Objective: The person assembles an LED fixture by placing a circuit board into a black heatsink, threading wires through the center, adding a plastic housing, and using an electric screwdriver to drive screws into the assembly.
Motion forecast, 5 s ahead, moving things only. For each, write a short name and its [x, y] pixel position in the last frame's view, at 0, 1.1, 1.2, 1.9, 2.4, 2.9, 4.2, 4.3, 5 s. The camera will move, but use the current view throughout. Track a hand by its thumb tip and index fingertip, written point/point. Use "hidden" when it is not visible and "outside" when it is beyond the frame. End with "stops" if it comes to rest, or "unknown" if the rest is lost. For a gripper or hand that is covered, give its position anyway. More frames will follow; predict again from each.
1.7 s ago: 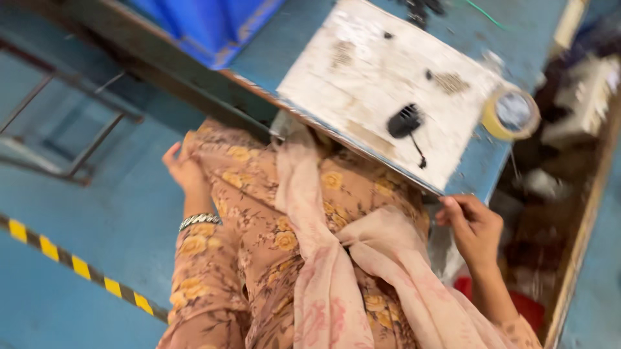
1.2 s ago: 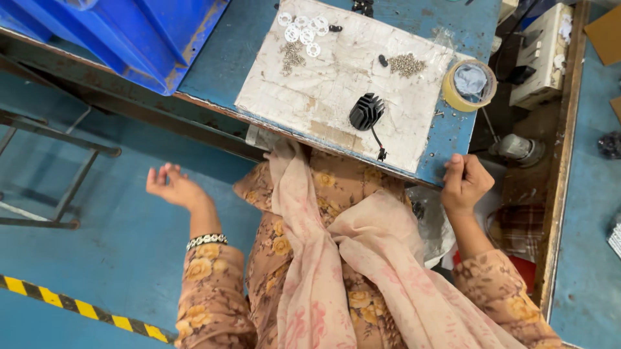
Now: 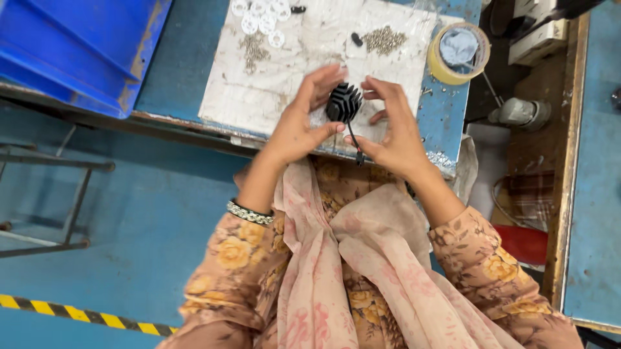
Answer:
black finned heatsink with wire: [343, 103] [345, 96] [348, 102] [374, 111] [364, 96] [352, 93] [344, 102] [343, 102] [344, 96]
left hand: [342, 125]/[334, 64] [350, 128]/[338, 85] [358, 129]/[339, 90] [375, 107]/[376, 94] [350, 109]/[342, 104] [345, 101]/[335, 103] [350, 90]/[348, 90] [350, 90]/[347, 90] [352, 82]/[343, 85]
right hand: [348, 139]/[367, 79] [358, 125]/[359, 88] [365, 124]/[358, 90] [353, 132]/[359, 104] [346, 133]/[356, 94] [340, 139]/[359, 101] [341, 147]/[347, 100] stops

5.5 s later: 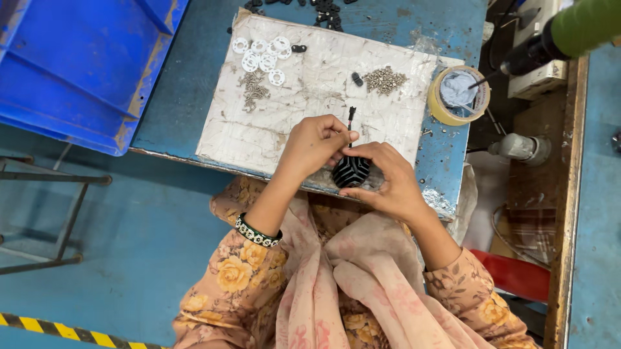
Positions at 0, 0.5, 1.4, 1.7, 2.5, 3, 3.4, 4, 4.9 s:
black finned heatsink with wire: [351, 171] [353, 167] [357, 173] [355, 174] [363, 172] [366, 168] [367, 170] [368, 172] [363, 171]
small black plastic clip: [357, 79] [357, 79] [360, 159] [359, 156] [363, 153] [365, 151] hidden hidden hidden
left hand: [355, 134]/[348, 140] [328, 83]/[320, 84] [353, 167]/[355, 159] [349, 164]/[352, 156] [357, 165]/[361, 155] [359, 156]/[365, 142] [362, 166]/[368, 154] [364, 169]/[367, 161] [361, 165]/[364, 156]
right hand: [342, 195]/[350, 152] [342, 190]/[350, 149] [345, 195]/[355, 154] [345, 194]/[356, 145] [349, 191]/[360, 146] [356, 190]/[368, 139] [354, 190]/[365, 142] [354, 193]/[368, 142] [354, 189]/[376, 159]

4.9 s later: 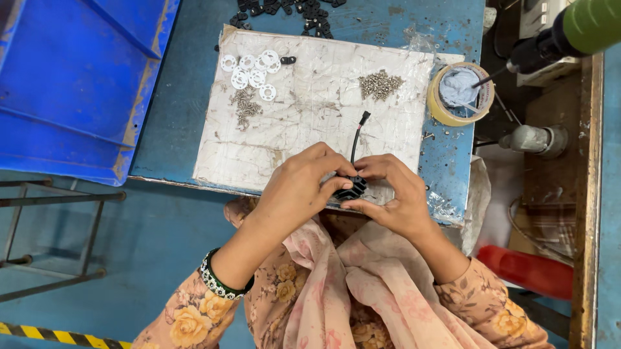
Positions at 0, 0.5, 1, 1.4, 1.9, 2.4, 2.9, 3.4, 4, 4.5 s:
black finned heatsink with wire: [350, 187] [342, 185] [343, 185] [344, 184] [342, 181] [339, 189] stops
green electric screwdriver: [582, 27] [582, 27] [582, 27] [582, 27] [582, 27] [582, 27] [582, 27] [582, 27] outside [537, 150]
right hand: [344, 205]/[364, 172] [342, 205]/[360, 175] [340, 205]/[361, 177] [342, 202]/[361, 176] [387, 123]/[389, 118] [370, 98]/[374, 94] [362, 176]/[361, 168] [362, 192]/[354, 181] outside outside/[509, 151]

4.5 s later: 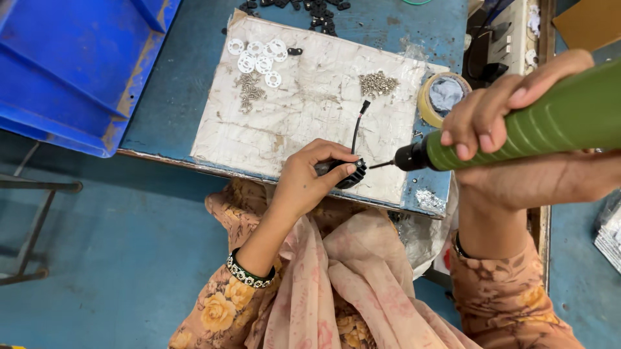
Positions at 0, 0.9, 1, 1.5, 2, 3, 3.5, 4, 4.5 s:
green electric screwdriver: [539, 121] [497, 64] [488, 65] [499, 65] [503, 64] [552, 94] [569, 149] [572, 147] [567, 151]
left hand: [351, 169]/[353, 158] [351, 169]/[354, 156] [352, 168]/[354, 155] [352, 165]/[353, 153] [353, 164]/[353, 152] [341, 158]/[341, 131] [319, 104]/[312, 102] [352, 167]/[346, 162] [343, 159]/[345, 156]
right hand: outside/[517, 122] [599, 101]/[448, 94] [598, 90]/[439, 94] [616, 104]/[450, 97] [613, 105]/[449, 95] outside/[522, 106] outside/[540, 159] outside/[533, 157] outside/[514, 163]

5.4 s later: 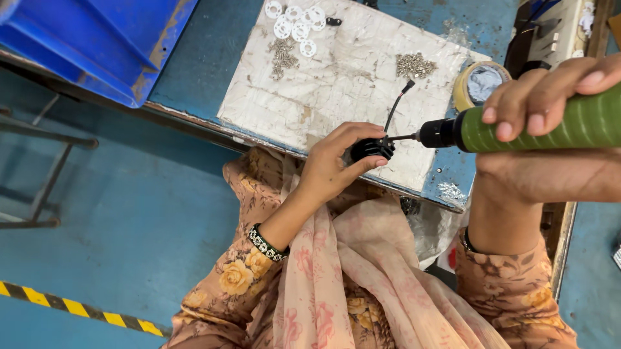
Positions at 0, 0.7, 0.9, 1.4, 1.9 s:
green electric screwdriver: [543, 126] [491, 117] [480, 121] [478, 108] [505, 78]
left hand: [383, 162]/[379, 135] [384, 166]/[369, 128] [385, 167]/[369, 129] [386, 168]/[369, 127] [386, 163]/[366, 124]
right hand: outside/[569, 110] [599, 111]/[517, 94] [582, 106]/[504, 95] [572, 84]/[498, 80] [606, 78]/[487, 71]

